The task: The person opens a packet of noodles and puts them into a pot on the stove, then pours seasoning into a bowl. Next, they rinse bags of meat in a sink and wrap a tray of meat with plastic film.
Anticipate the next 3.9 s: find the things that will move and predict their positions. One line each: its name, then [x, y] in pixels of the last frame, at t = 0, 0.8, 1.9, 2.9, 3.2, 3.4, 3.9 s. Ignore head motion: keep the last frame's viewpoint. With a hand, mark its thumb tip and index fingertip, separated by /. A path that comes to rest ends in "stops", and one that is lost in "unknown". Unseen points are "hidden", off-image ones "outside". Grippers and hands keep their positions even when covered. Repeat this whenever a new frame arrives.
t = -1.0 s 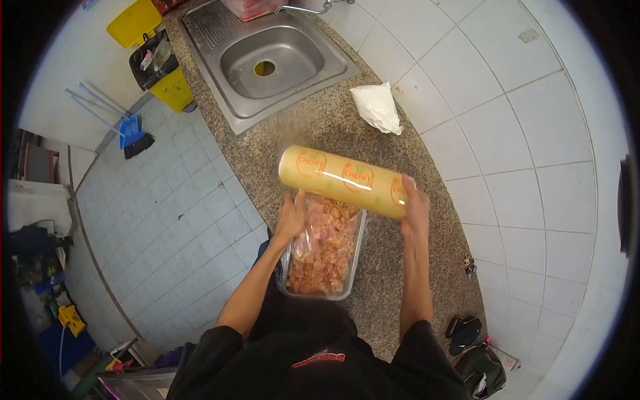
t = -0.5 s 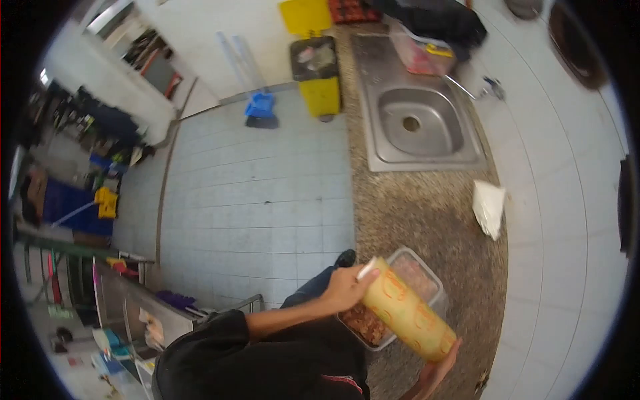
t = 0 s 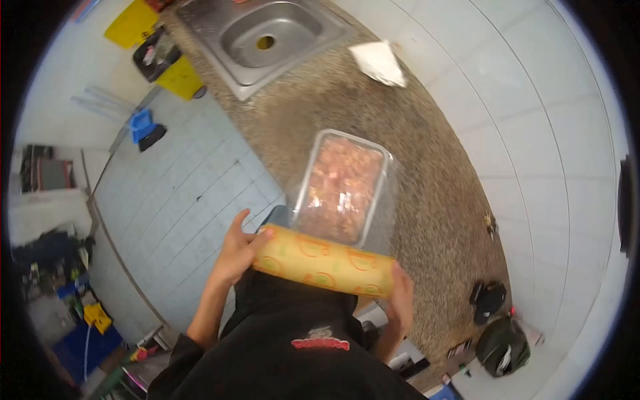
yellow roll of plastic film: [325, 262] [322, 269] [255, 367] [486, 154] [486, 132] stops
metal tray of meat: [340, 190] [340, 190] [340, 190] [356, 194] [349, 192] [355, 190] [355, 190]
left hand: [270, 230]/[258, 217] [278, 234]/[279, 236] [236, 372]/[233, 372] [326, 165]/[323, 155] [302, 191]/[301, 190] [323, 146]/[317, 136] [318, 171]/[318, 166]
right hand: [394, 267]/[383, 267] [286, 235]/[290, 231] [385, 243]/[392, 234] [516, 147]/[518, 163] [492, 119]/[505, 125] [502, 138]/[517, 138] [389, 213]/[385, 200]

